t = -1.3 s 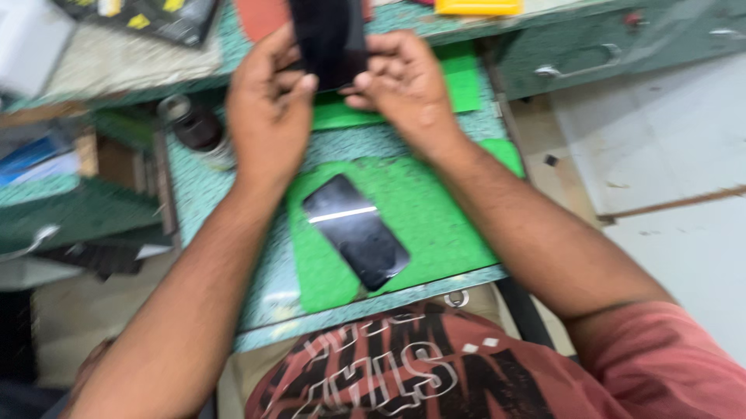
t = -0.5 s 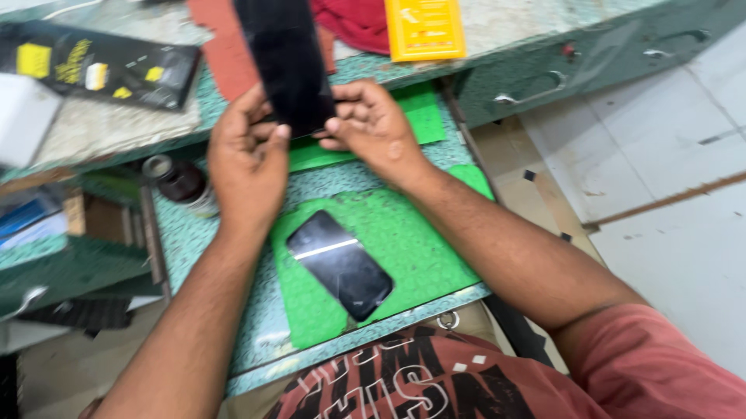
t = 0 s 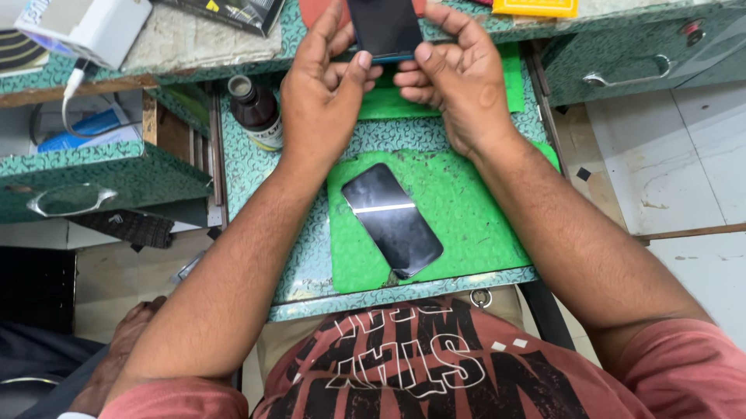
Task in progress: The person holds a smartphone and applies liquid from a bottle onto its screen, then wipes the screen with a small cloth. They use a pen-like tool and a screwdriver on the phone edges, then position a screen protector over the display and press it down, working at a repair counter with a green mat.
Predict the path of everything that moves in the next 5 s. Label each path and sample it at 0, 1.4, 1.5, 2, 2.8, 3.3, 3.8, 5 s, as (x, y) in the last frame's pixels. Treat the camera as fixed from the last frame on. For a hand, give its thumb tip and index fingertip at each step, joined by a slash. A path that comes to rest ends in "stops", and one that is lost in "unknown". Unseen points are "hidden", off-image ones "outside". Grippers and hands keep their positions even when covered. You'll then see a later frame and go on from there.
black smartphone with teal-blue edge: (384, 21) (380, 42) stops
blue iPhone with black screen: (392, 220) (392, 220) (396, 221) (400, 225) (376, 132) (372, 141) (350, 139) (370, 153)
small metal razor blade: hidden (438, 102) (440, 102) (428, 95) hidden hidden (429, 111) (390, 111)
left hand: (364, 63)/(333, 2) (395, 182)/(385, 144) (383, 234)/(397, 148) (371, 229)/(387, 163) (317, 107)/(339, 99) (390, 178)/(307, 79) (348, 118)/(342, 82) (386, 139)/(383, 111)
right hand: (422, 49)/(427, 14) (432, 122)/(442, 90) (426, 121)/(436, 103) (410, 103)/(405, 102) (412, 154)/(403, 129) (422, 131)/(428, 125) (442, 103)/(404, 107) (401, 119)/(412, 112)

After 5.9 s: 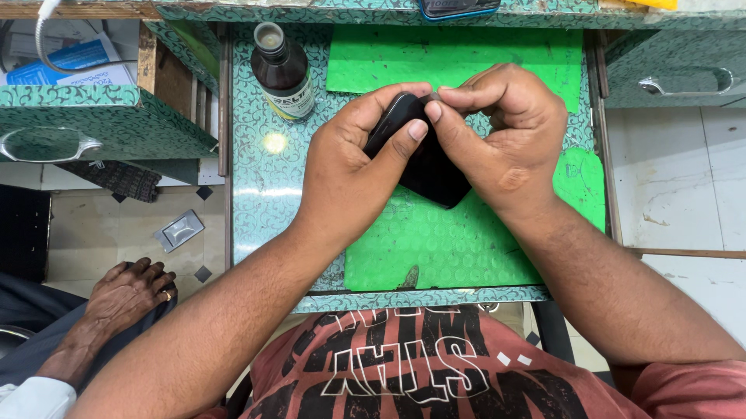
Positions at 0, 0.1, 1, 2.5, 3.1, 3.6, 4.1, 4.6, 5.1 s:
blue iPhone with black screen: (422, 150) (421, 151) (417, 152) (406, 165) (410, 167) (410, 167) (407, 171) (408, 174) (413, 174)
small metal razor blade: (431, 99) (430, 99) (426, 95) (403, 107) (407, 117) stops
brown bottle with label: (282, 73) (282, 73) (282, 73) (282, 73) (282, 73) (290, 70) (372, 56) (481, 113) (459, 109)
left hand: (421, 127)/(422, 91) (421, 127)/(424, 92) (417, 128)/(418, 89) (386, 96)/(394, 98) (392, 95)/(396, 104) (389, 101)/(394, 87) (394, 100)/(400, 113) (394, 101)/(395, 119) (397, 95)/(398, 118)
right hand: (435, 109)/(451, 112) (434, 112)/(450, 114) (429, 107)/(445, 109) (407, 124)/(410, 92) (408, 69)/(407, 34) (293, 91)/(321, 33) (438, 62)/(466, 44) (480, 137)/(483, 90) (495, 129)/(475, 95)

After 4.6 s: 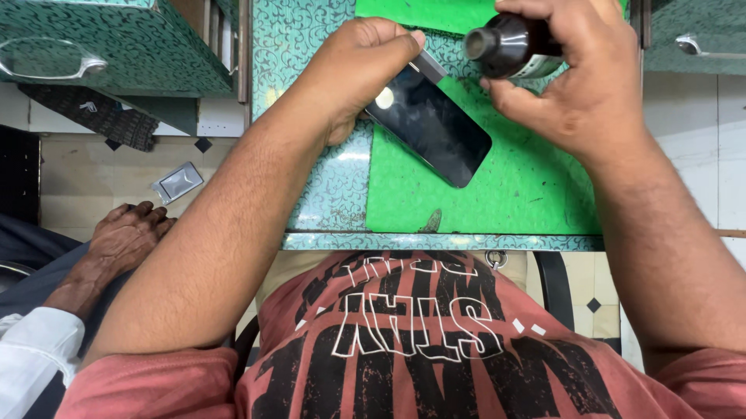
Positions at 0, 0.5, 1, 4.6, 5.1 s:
brown bottle with label: (522, 47) (496, 46) (485, 36) hidden (569, 13)
right hand: (509, 84)/(522, 27) (523, 78)/(511, 35) (524, 68)/(512, 23) unknown

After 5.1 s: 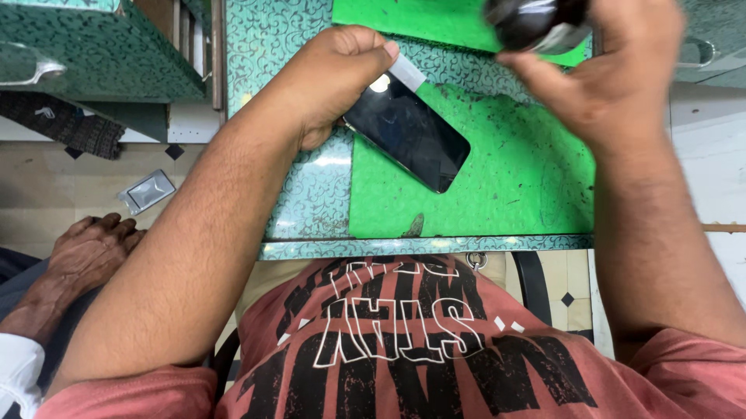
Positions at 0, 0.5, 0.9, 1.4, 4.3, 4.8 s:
blue iPhone with black screen: (407, 132) (412, 127) (416, 124) (419, 121) stops
small metal razor blade: (407, 72) (417, 75) (421, 73) (424, 70) stops
brown bottle with label: (539, 23) (449, 43) (445, 38) (444, 35) hidden hidden
right hand: (546, 65)/(574, 13) (479, 79)/(461, 32) (481, 70)/(468, 20) (484, 63)/(475, 12) unknown

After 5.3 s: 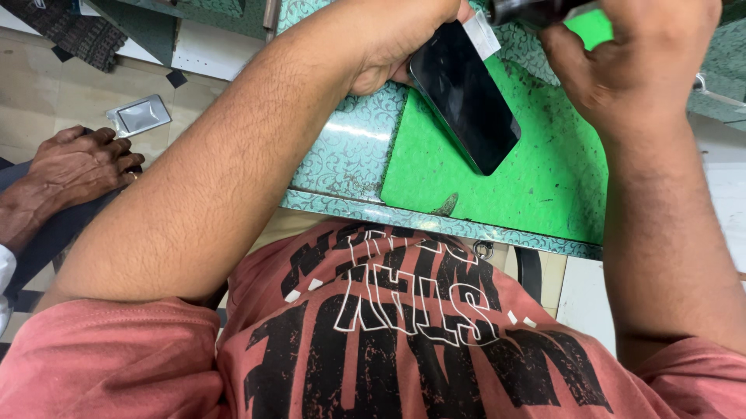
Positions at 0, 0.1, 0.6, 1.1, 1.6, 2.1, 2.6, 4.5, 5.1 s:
blue iPhone with black screen: (465, 98) (463, 99) (443, 104) (442, 104) (455, 103) (465, 114) (468, 116) (452, 131) (452, 131)
small metal razor blade: (481, 36) (480, 36) (466, 42) (470, 43) (497, 40) (511, 53) (512, 61) (521, 80) (519, 80)
brown bottle with label: (539, 7) (575, 9) hidden hidden hidden hidden hidden hidden hidden
left hand: (468, 12)/(476, 33) (469, 20)/(477, 40) (450, 17)/(452, 35) (449, 24)/(464, 39) (478, 7)/(494, 26) (485, 6)/(512, 11) (489, 4)/(516, 5) outside unknown
right hand: (553, 33)/outside (572, 42)/outside outside outside (507, 57)/(521, 23) (507, 68)/(522, 73) (508, 73)/(528, 83) (539, 76)/(541, 80) (541, 75)/(540, 75)

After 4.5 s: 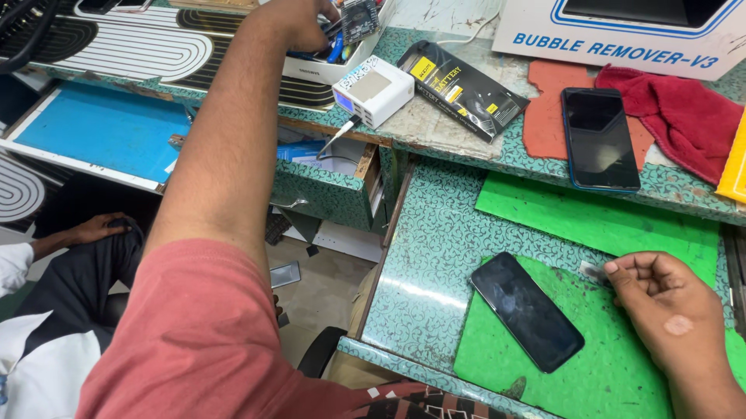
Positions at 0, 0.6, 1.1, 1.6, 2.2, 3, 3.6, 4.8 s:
yellow plastic card: hidden hidden hidden (242, 22) (220, 62) stops

